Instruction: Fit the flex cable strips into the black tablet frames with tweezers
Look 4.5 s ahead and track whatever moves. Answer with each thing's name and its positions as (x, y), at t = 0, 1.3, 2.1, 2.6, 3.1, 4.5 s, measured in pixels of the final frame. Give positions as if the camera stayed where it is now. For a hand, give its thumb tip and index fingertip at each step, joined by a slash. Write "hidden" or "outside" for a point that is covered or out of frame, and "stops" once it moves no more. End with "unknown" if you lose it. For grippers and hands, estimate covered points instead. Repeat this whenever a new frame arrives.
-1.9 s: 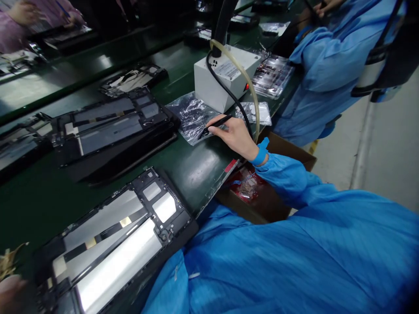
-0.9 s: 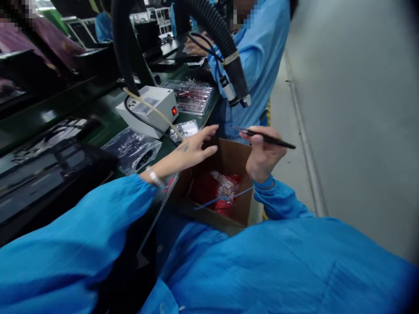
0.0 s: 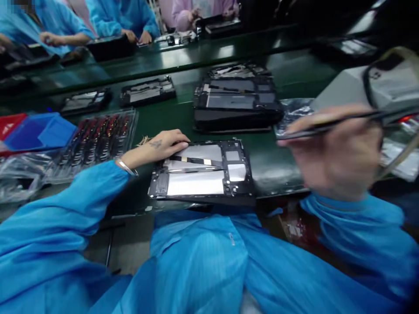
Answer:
black tweezers: hidden (212, 128) (207, 130) (213, 128) (219, 124) (186, 145)
black tablet frame: (200, 170) (203, 182) stops
left hand: (187, 143)/(189, 142) (188, 151)/(193, 150) (189, 152)/(194, 149) (105, 127)/(106, 127) (106, 131)/(107, 130) (160, 142)/(162, 146)

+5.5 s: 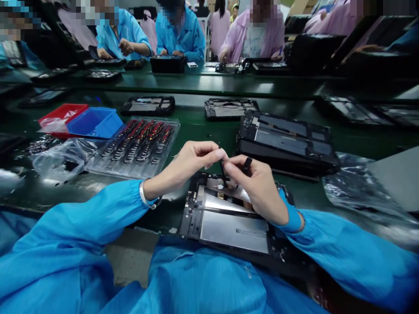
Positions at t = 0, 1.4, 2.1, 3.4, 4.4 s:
black tweezers: (247, 165) (257, 176) (278, 186) (276, 186) (274, 186)
black flex cable strip: (223, 170) (226, 154) (247, 184) stops
left hand: (228, 156)/(224, 166) (234, 163)/(223, 182) (222, 178)/(227, 178) (227, 188)/(232, 186) (227, 188)/(239, 184)
right hand: (224, 163)/(224, 167) (231, 174)/(235, 180) (261, 187)/(265, 194) stops

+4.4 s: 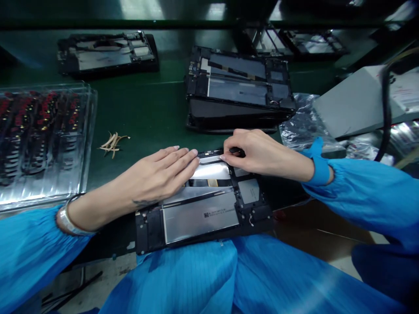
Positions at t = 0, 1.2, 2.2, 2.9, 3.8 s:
black tweezers: (236, 152) (218, 260) hidden (390, 284) (288, 294)
black tablet frame: (200, 201) (198, 198) hidden (229, 159) (175, 207)
left hand: (184, 173)/(198, 162) (206, 149)/(197, 160) unknown
right hand: (224, 155)/(229, 160) (259, 295)/(198, 229) (354, 199)/(376, 177) (278, 165)/(270, 136) (235, 260)/(198, 307)

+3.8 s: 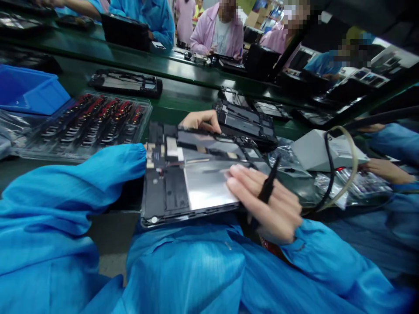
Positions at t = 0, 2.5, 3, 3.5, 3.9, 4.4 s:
black tweezers: (267, 188) (282, 160) (330, 176) (323, 177) (313, 173) (314, 173)
right hand: (241, 199)/(231, 184) (273, 152)/(271, 143) (320, 171)/(316, 168) (314, 172)/(308, 171) (304, 169)/(299, 168) (304, 169)/(300, 168)

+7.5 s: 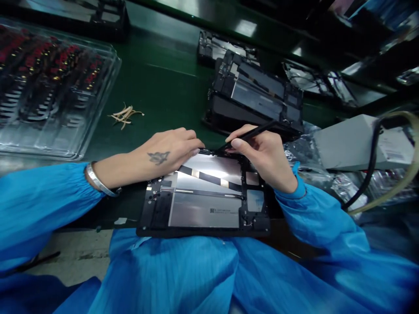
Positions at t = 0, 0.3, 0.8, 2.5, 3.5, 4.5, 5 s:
black tweezers: (246, 136) (246, 136) (247, 136) hidden (223, 147) (229, 130) (245, 116)
black tablet frame: (206, 194) (206, 193) (206, 193) (213, 201) stops
black flex cable strip: hidden hidden hidden (34, 99) (196, 154) (198, 137) (200, 134)
left hand: (196, 153)/(201, 150) (195, 153)/(200, 151) (195, 152)/(200, 151) (23, 58)/(31, 56) (182, 143)/(181, 143) (190, 121)/(197, 122) (213, 145)/(196, 155)

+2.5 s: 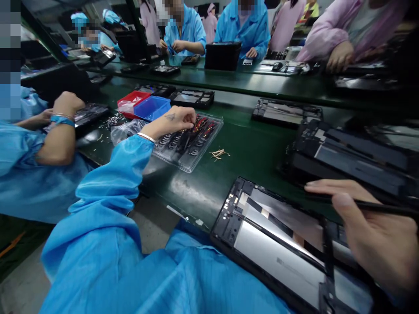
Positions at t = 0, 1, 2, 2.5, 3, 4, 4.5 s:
black tweezers: hidden (308, 196) (316, 184) (338, 178) (340, 177) (339, 178) hidden
black flex cable strip: (187, 140) (279, 194) (282, 182) (286, 180) (294, 191) (290, 197) hidden
left hand: (194, 125)/(196, 124) (270, 182)/(267, 182) (280, 169)/(280, 170) (298, 192)/(277, 195) (298, 174)/(307, 173) (241, 156)/(241, 157) (180, 215)/(186, 213)

